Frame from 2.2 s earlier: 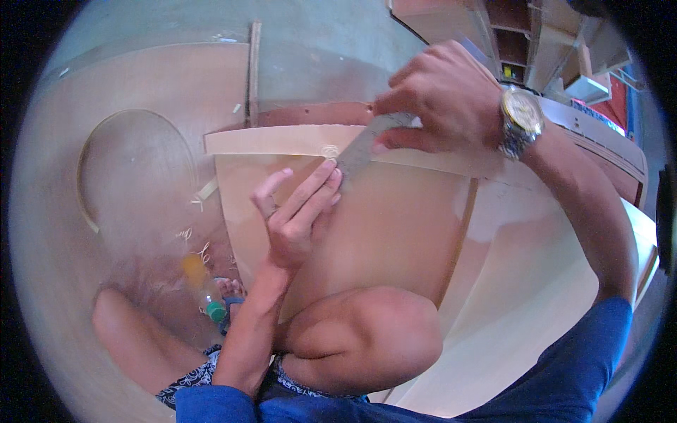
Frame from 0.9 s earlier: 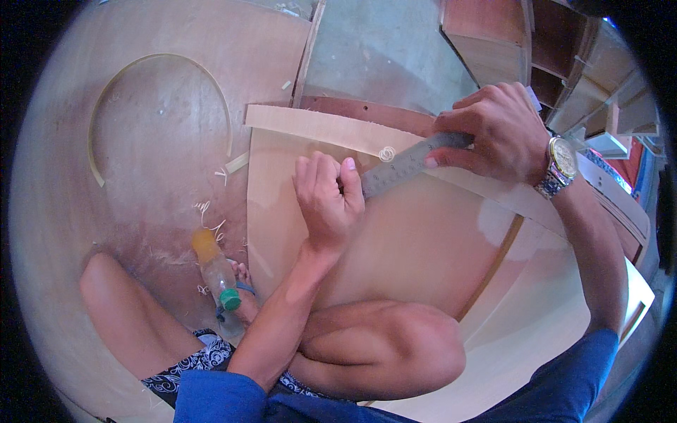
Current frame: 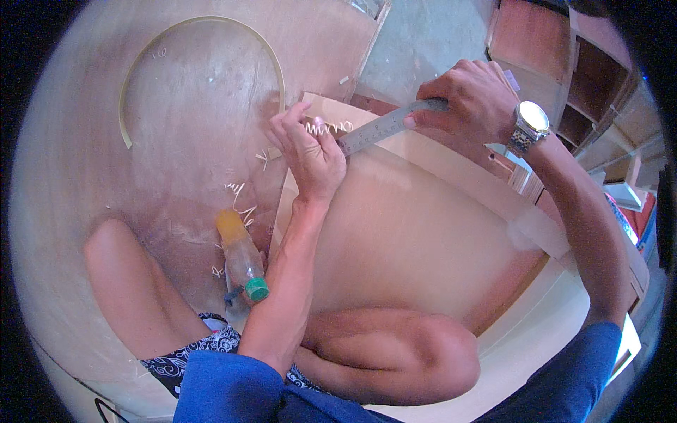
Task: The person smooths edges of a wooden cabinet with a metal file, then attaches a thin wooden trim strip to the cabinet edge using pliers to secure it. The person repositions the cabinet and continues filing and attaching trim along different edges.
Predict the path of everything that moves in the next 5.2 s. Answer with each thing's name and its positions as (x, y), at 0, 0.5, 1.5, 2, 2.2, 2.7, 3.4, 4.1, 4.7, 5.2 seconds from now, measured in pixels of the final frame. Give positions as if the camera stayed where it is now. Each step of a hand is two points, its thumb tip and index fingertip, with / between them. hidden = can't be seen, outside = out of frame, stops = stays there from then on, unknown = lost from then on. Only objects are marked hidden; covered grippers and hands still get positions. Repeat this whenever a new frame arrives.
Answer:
steel ruler: (407, 112) (386, 76) (381, 111) (371, 111) (369, 108) (368, 102) (354, 85) (380, 62) (534, 107) (491, 279)
thin wooden trim strip: (185, 21) (185, 21) (185, 21) (185, 21) (185, 21) (185, 21) (240, 19) (132, 83) (144, 5) (144, 5)
green-capped bottle of amber liquid: (241, 254) (221, 230) (201, 180) stops
left hand: (317, 124)/(308, 102) (288, 92)/(282, 76) (338, 144)/(335, 143) (331, 155)/(324, 139) (330, 149)/(324, 135) (326, 140)/(320, 128) (310, 124)/(305, 118) (261, 106)/(243, 94) (287, 111)/(304, 110) (293, 106)/(297, 102)
right hand: (414, 123)/(431, 102) (389, 81)/(413, 70) (367, 128)/(366, 94) (360, 128)/(355, 99) (355, 125)/(348, 97) (348, 115)/(349, 95) (336, 98)/(340, 81) (364, 70)/(380, 59) (552, 123)/(562, 100) (577, 364)/(590, 339)

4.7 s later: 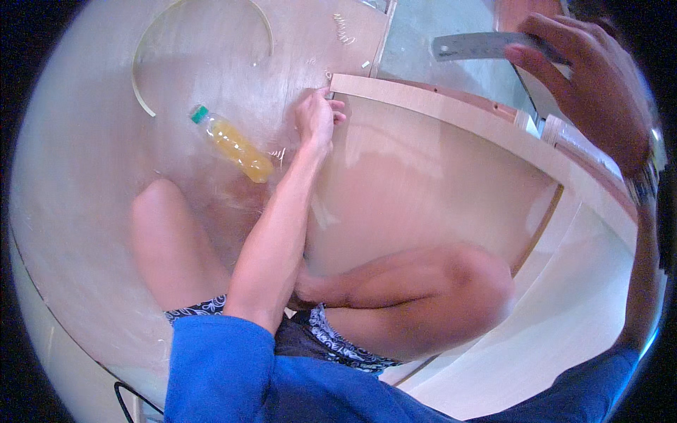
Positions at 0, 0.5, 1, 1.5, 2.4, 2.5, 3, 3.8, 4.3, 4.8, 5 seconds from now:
steel ruler: (508, 44) (503, 198) (473, 294) (465, 307) (407, 341) (421, 332) hidden hidden hidden hidden hidden
left hand: (319, 91)/(334, 91) (324, 88)/(327, 86) (304, 73)/(308, 49) (514, 135)/(537, 112) outside unknown
right hand: (522, 50)/(531, 36) (613, 319)/(624, 294) (494, 320)/(482, 293) (488, 327)/(462, 299) (412, 358)/(407, 356) (420, 348)/(415, 350) (581, 366)/(578, 362) unknown

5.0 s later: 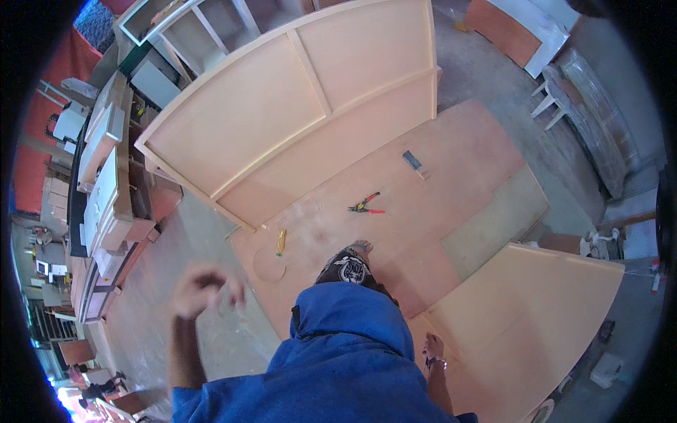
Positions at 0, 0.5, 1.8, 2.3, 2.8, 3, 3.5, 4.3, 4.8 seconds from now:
steel ruler: (432, 333) (441, 296) (499, 258) (388, 199) (401, 218) (420, 211) (415, 171) stops
thin wooden trim strip: (254, 264) (254, 264) (254, 264) (254, 264) (262, 254) (280, 249) (320, 217) (366, 97) (313, 68)
left hand: (219, 287)/(239, 288) (290, 259)/(288, 265) (317, 368)/(317, 369) (296, 293)/(296, 295) (289, 291)/(287, 287) (288, 280)/(288, 280) (307, 231)/(307, 235) (362, 111)/(351, 106) (314, 85)/(308, 86)
right hand: (426, 333)/(423, 336) (432, 306)/(439, 304) (498, 269)/(501, 282) (388, 209)/(398, 215) (401, 226)/(407, 225) (421, 218)/(425, 218) (411, 187)/(415, 188) (370, 126)/(369, 119) (338, 115)/(338, 117)

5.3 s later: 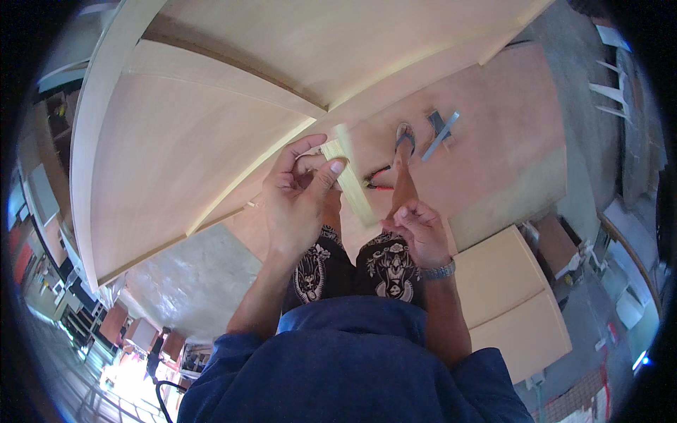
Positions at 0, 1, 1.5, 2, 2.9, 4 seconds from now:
thin wooden trim strip: (352, 188) (400, 146) (419, 167) (412, 86) (432, 157) (291, 118)
left hand: (339, 163)/(325, 137) (296, 232)/(303, 229) (337, 259)/(333, 258) (403, 142)/(380, 115) (401, 121)/(400, 135) (149, 150)/(107, 129)
right hand: (404, 208)/(402, 214) (514, 72)/(487, 51) (507, 61)/(472, 45) (402, 167)/(417, 159) (441, 169)/(439, 133) (353, 113)/(336, 71)

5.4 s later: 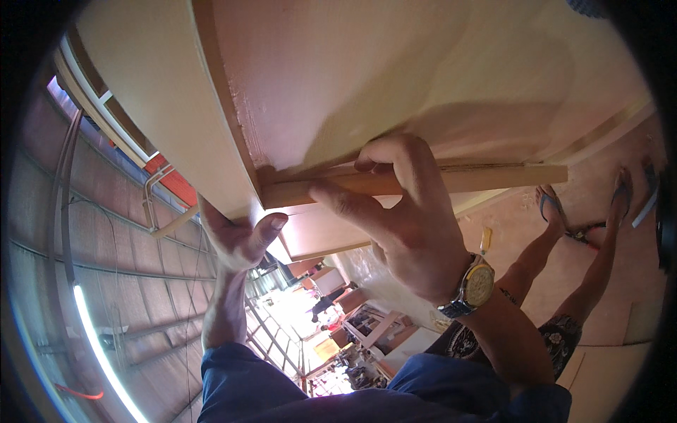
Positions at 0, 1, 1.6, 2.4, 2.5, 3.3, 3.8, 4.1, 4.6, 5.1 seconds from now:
thin wooden trim strip: (450, 180) (450, 179) (452, 175) (447, 178) (445, 176) (378, 181) (459, 169) (417, 172) (468, 163) (438, 153)
left hand: (275, 216)/(220, 162) (276, 225)/(230, 162) (288, 202)/(242, 149) (298, 223)/(264, 174) (296, 224)/(261, 173) (283, 186)/(264, 165) (297, 197)/(269, 161) (290, 197)/(216, 131) (376, 200)/(384, 175) (414, 177)/(425, 172)
right hand: (355, 208)/(311, 183) (318, 225)/(295, 203) (346, 208)/(316, 200) (339, 227)/(310, 203) (336, 227)/(306, 202) (386, 192)/(377, 178) (363, 207)/(345, 186) (325, 214)/(303, 192) (409, 180)/(404, 167) (534, 153)/(526, 160)

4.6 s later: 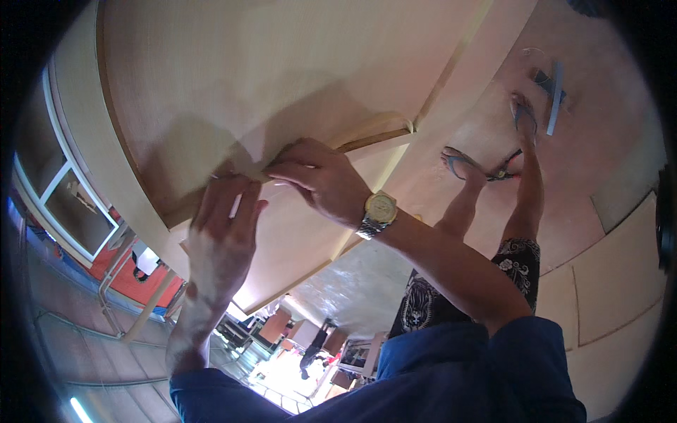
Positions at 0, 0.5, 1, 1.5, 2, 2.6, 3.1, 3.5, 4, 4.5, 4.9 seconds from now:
thin wooden trim strip: (317, 148) (303, 154) (329, 152) (351, 144) (313, 166) (345, 154) (350, 148) (317, 163) (327, 166) (329, 148) (319, 148)
left hand: (256, 205)/(251, 183) (282, 179)/(289, 171) (312, 175)/(317, 162) (334, 172)/(339, 157) (349, 172)/(351, 156) (333, 176)/(338, 158) (343, 174)/(350, 154) (360, 162)/(364, 148) (375, 156)/(378, 145) (379, 145)/(380, 137) (420, 170)/(421, 156)
right hand: (279, 182)/(270, 174) (394, 119)/(392, 129) (390, 121)/(394, 125) (382, 132)/(389, 133) (382, 136)/(388, 134) (357, 155)/(382, 149) (353, 155)/(388, 142) (381, 135)/(384, 141) (393, 133)/(397, 134) (434, 153)/(433, 151) (538, 145)/(538, 150)

